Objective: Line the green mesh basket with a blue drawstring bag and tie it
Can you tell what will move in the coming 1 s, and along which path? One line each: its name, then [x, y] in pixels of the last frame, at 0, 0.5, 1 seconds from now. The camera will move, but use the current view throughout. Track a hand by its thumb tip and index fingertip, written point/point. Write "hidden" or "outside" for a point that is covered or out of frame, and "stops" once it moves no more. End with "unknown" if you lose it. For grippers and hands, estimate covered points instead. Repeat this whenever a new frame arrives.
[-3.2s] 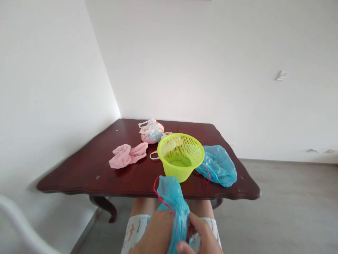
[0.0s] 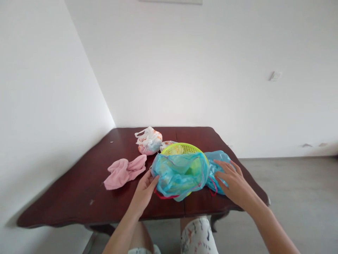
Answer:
left hand: [161, 175]/[161, 172] [162, 174]/[161, 177] [156, 168]/[155, 160]
right hand: [217, 176]/[215, 180] [208, 167]/[212, 174] [215, 170]/[213, 166]

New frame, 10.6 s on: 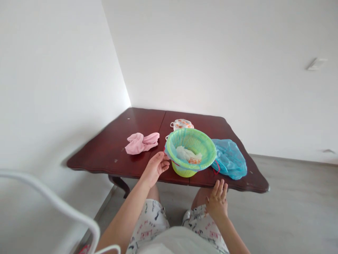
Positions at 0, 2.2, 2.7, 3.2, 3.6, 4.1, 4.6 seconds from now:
green mesh basket: [190, 153] [200, 147] [194, 143] [198, 147] stops
left hand: [165, 153]/[165, 157] [192, 161]/[199, 150] [191, 157]/[193, 139] [189, 155]/[190, 136] [190, 156]/[192, 137] [182, 136]/[173, 118] [184, 128]/[186, 122]
right hand: [209, 194]/[219, 182] [220, 146]/[223, 153] [206, 133]/[204, 128] [204, 138]/[196, 134] [195, 142]/[190, 138] [216, 133]/[213, 130] [219, 140]/[219, 139]

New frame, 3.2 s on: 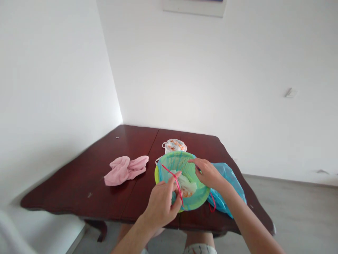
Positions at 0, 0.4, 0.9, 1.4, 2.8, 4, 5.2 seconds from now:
blue drawstring bag: [184, 179] [184, 179] [189, 177] [188, 178] [189, 177] [189, 188] [184, 182]
left hand: [178, 193]/[179, 170] [179, 194]/[182, 170] [169, 171]/[160, 148] [171, 161]/[175, 152] [157, 156]/[156, 140] [205, 167]/[203, 172] [189, 150]/[196, 158]
right hand: [197, 167]/[187, 162] [186, 175]/[180, 168] [208, 164]/[206, 159] [212, 170]/[213, 169] [219, 168]/[233, 148] [201, 177]/[199, 177] [192, 186]/[199, 199]

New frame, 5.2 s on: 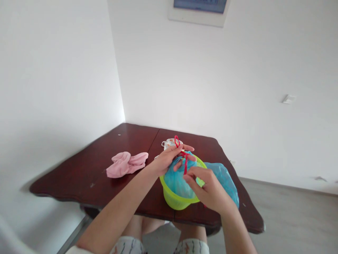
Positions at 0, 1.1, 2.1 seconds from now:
blue drawstring bag: [181, 178] [187, 180] [210, 129]
left hand: [185, 145]/[191, 153] [179, 183]/[180, 195] [172, 196]/[171, 174]
right hand: [186, 175]/[191, 186] [203, 146]/[203, 154] [229, 111]/[227, 110]

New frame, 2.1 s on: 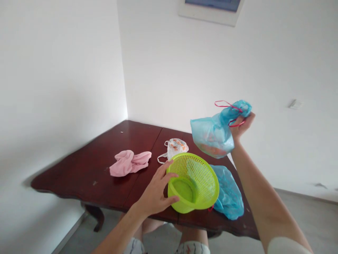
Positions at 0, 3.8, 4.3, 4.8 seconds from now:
blue drawstring bag: [218, 131] [206, 154] stops
green mesh basket: [192, 183] [178, 170] stops
pink towel: [130, 162] [193, 177] [132, 201] [124, 167]
left hand: [180, 201]/[178, 176] [175, 212]/[157, 166] unknown
right hand: [240, 114]/[238, 113] [189, 175]/[196, 166] [149, 238]/[145, 199] [217, 199]/[218, 194]

